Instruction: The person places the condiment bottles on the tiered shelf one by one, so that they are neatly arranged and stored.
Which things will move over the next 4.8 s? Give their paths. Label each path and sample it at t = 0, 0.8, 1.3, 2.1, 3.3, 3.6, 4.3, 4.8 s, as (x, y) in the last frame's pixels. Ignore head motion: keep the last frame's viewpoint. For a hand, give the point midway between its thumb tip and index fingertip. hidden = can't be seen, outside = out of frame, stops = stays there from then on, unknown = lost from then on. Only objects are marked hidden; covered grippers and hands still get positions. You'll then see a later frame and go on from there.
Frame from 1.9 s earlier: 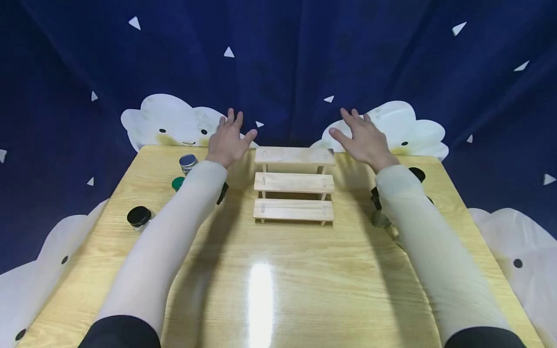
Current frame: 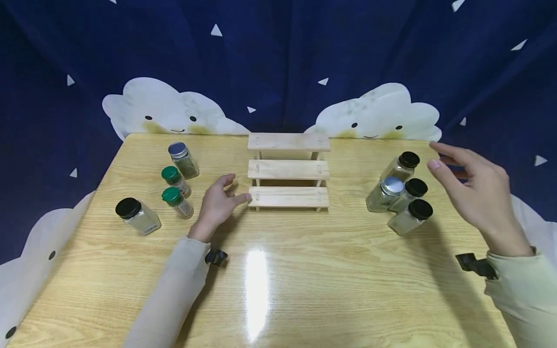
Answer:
black-lidded glass spice jar: (410, 217) (410, 217) (410, 217) (409, 216) (411, 216) (413, 216) (397, 205) (384, 191)
left hand: (244, 184) (254, 195) stops
right hand: (433, 153) (436, 192) (425, 206) (417, 213) (420, 213) (422, 212) (407, 201) (395, 186)

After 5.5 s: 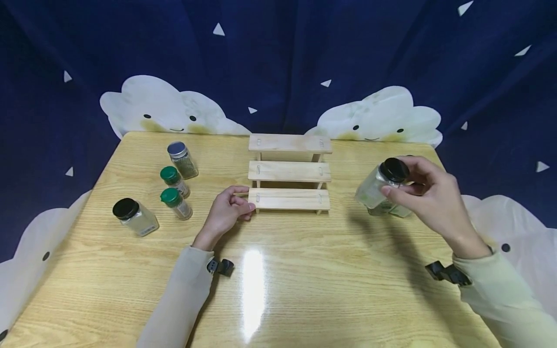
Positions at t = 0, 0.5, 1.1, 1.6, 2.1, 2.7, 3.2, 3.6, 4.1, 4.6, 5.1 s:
black-lidded glass spice jar: (381, 184) (372, 172) (361, 156) (348, 146) (339, 137) (323, 130) (311, 122) (299, 119) (285, 119) (269, 118) (265, 121)
right hand: (390, 177) (380, 165) (368, 149) (354, 139) (345, 130) (328, 121) (316, 113) (305, 110) (289, 110) (272, 110) (267, 113)

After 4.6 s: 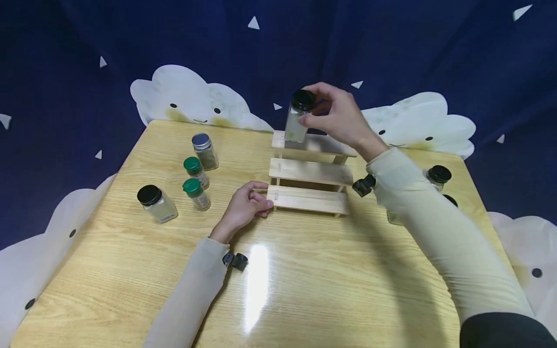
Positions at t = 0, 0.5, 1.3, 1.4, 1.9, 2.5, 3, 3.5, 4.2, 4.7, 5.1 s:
black-lidded glass spice jar: (298, 117) (294, 119) (290, 122) stops
right hand: (301, 108) (295, 111) (291, 115) (292, 114) (290, 114) (289, 114) (290, 113) (307, 101) (359, 101) (404, 112) (434, 125)

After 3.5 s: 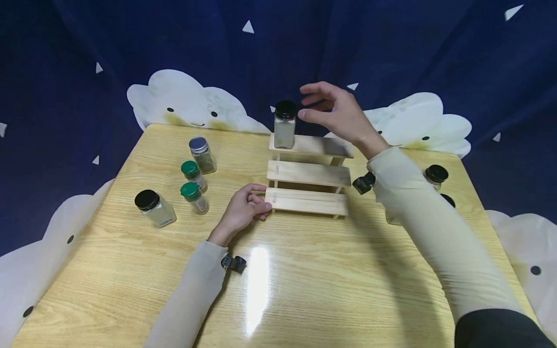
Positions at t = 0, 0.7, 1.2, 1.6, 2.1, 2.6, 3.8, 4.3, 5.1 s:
black-lidded glass spice jar: (446, 201) (446, 201) (446, 201) (446, 201) (446, 201) (446, 201) (446, 201) (446, 212) (463, 203)
right hand: (302, 103) (354, 103) (399, 113) (429, 126) (445, 151) (448, 177) (436, 202) (436, 209) (457, 203)

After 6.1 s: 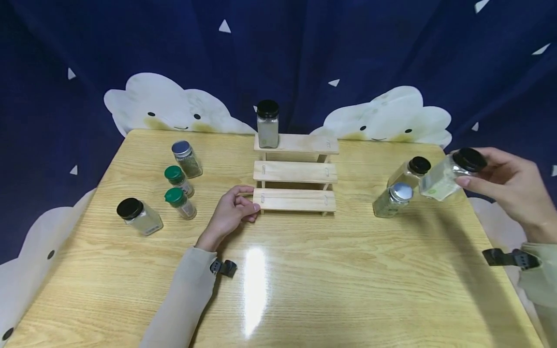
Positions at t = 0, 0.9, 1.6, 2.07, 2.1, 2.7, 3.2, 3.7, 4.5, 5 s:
black-lidded glass spice jar: (451, 175) (430, 155) (401, 144) (387, 140) (386, 140) (370, 138) (353, 135) (337, 131) (319, 127) (308, 125)
right hand: (456, 169) (436, 148) (408, 139) (393, 136) (393, 136) (376, 133) (358, 131) (342, 125) (322, 121) (311, 120)

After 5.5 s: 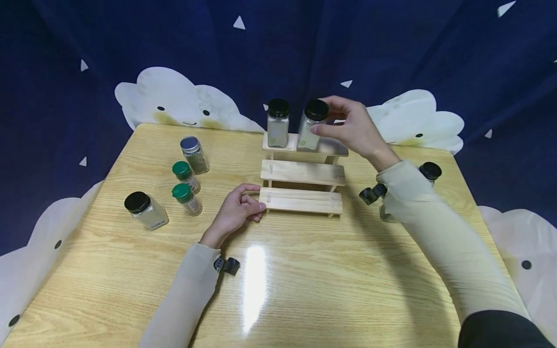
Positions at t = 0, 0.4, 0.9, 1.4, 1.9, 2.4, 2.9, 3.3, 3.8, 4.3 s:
right hand: (314, 120) (311, 121) (309, 121) (309, 122) (310, 121) (310, 118) (317, 115) (330, 111) (351, 114) (377, 125)

